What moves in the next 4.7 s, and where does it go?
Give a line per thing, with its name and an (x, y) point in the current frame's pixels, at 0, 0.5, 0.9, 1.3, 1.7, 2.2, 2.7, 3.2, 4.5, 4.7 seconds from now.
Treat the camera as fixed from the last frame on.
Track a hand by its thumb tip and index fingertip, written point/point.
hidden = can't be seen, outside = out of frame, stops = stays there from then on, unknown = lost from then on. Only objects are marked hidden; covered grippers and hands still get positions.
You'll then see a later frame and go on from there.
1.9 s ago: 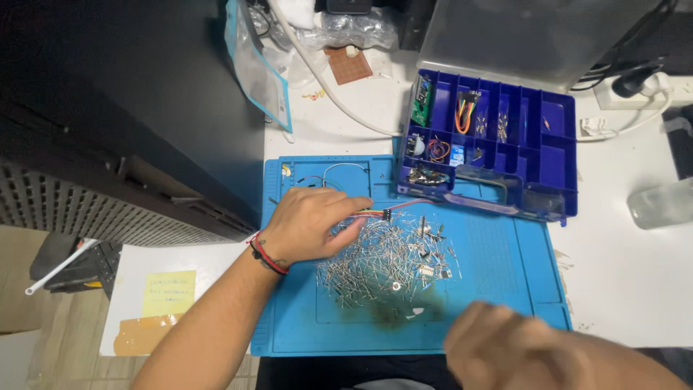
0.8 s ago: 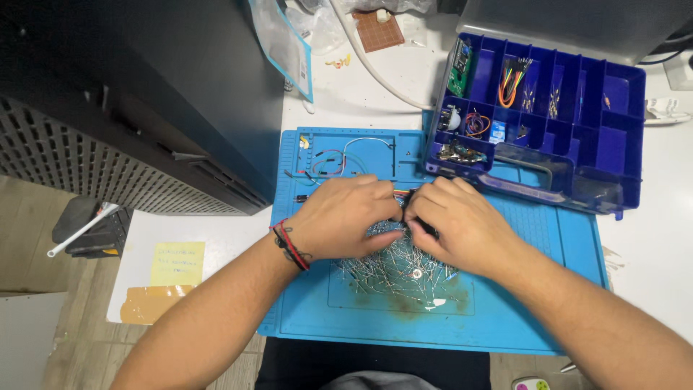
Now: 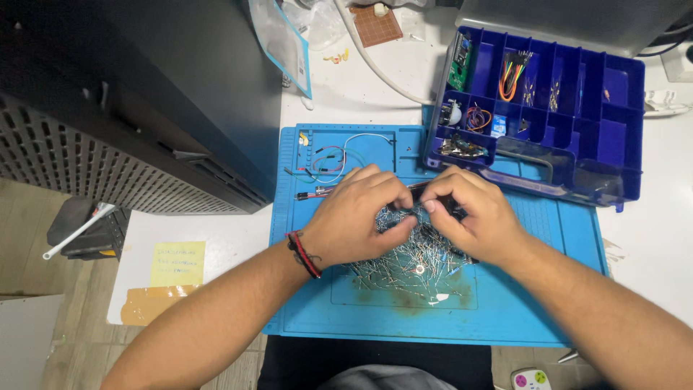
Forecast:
left hand: (411, 219)/(403, 213) (411, 210)/(414, 208) (411, 210)/(411, 208) (410, 212)/(406, 214) (409, 211)/(408, 210) (413, 214)/(417, 203) (411, 211)/(417, 209) (413, 211)/(418, 212) (408, 205)/(412, 205) (407, 200)/(414, 193)
right hand: (426, 201)/(424, 202) (431, 212)/(431, 205) (419, 211)/(420, 210) (423, 210)/(420, 210) (424, 207)/(418, 205) (427, 207)/(423, 206) (421, 218)/(425, 209) (428, 209)/(426, 211) (429, 202)/(428, 205) (438, 196)/(437, 195)

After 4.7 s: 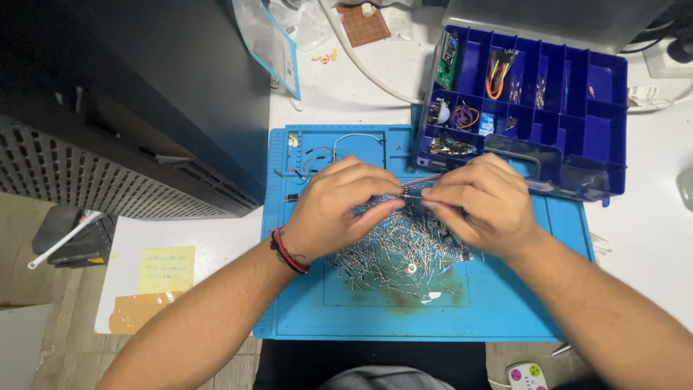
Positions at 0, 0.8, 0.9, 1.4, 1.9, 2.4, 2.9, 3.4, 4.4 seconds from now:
small resistor with wire leads: (413, 196) (547, 87) (547, 86) hidden hidden hidden hidden hidden hidden
left hand: (398, 200)/(404, 192) (399, 201)/(397, 192) (399, 200)/(398, 193) (398, 200)/(398, 194) (399, 198)/(397, 191) (394, 199)/(400, 185) (388, 239)/(383, 230) (390, 225)/(381, 226) (404, 229)/(395, 225)
right hand: (428, 195)/(427, 194) (562, 95)/(563, 88) (563, 94)/(564, 86) (569, 94)/(610, 36) (472, 153)/(490, 152) (419, 219)/(423, 217) (416, 223)/(417, 219) (415, 223)/(413, 214) (416, 219)/(414, 220)

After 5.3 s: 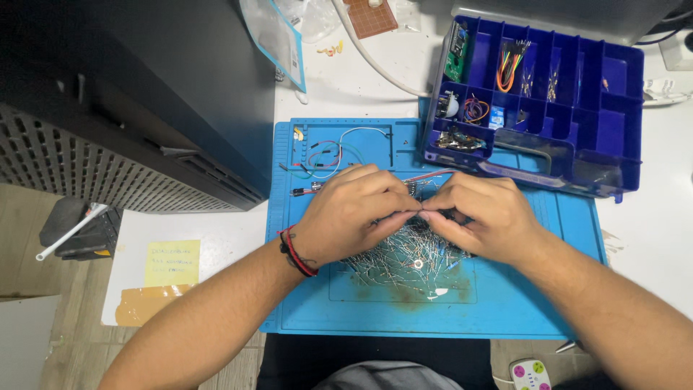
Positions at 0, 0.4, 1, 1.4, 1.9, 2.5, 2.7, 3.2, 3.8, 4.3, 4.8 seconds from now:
small resistor with wire leads: (420, 210) (419, 211) (420, 209) (418, 208) (418, 210) (419, 207) (417, 206) (419, 210) (420, 218) (421, 210) (509, 108)
left hand: (412, 209)/(415, 207) (409, 209)/(413, 209) (411, 211)/(417, 212) (414, 212)/(418, 204) (411, 209)/(411, 209) (411, 209)/(413, 206) (412, 209)/(415, 202) (413, 213)/(417, 206) (413, 216)/(415, 215) (410, 209)/(412, 208) (401, 189)/(399, 166)
right hand: (424, 209)/(424, 208) (423, 210)/(424, 211) (425, 206)/(423, 205) (427, 206)/(425, 205) (425, 208)/(422, 207) (427, 205)/(425, 206) (427, 205)/(427, 206) (425, 210)/(427, 211) (423, 216)/(427, 219) (429, 211)/(432, 215) (522, 115)/(527, 124)

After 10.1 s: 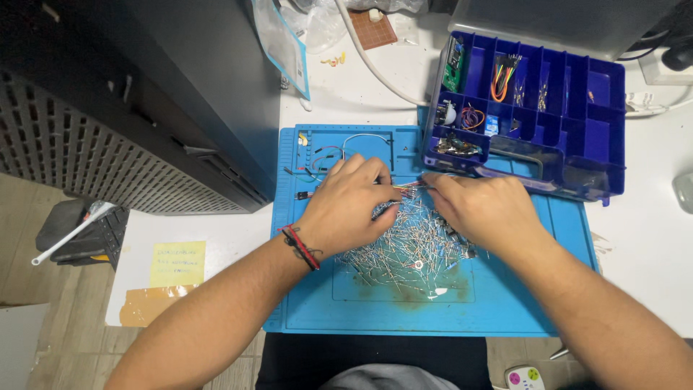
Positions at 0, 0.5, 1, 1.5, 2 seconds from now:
red, white and purple ribbon jumper cable: (417, 183) (416, 187) (417, 175) (429, 168) (442, 238)
left hand: (395, 208)/(393, 203) (394, 202)/(399, 183) (389, 183)/(392, 175) (391, 181)/(388, 168) (416, 239)/(426, 226)
right hand: (436, 190)/(437, 185) (434, 184)/(448, 194) (450, 173)/(454, 171) (475, 159)/(479, 158) (441, 205)/(432, 196)

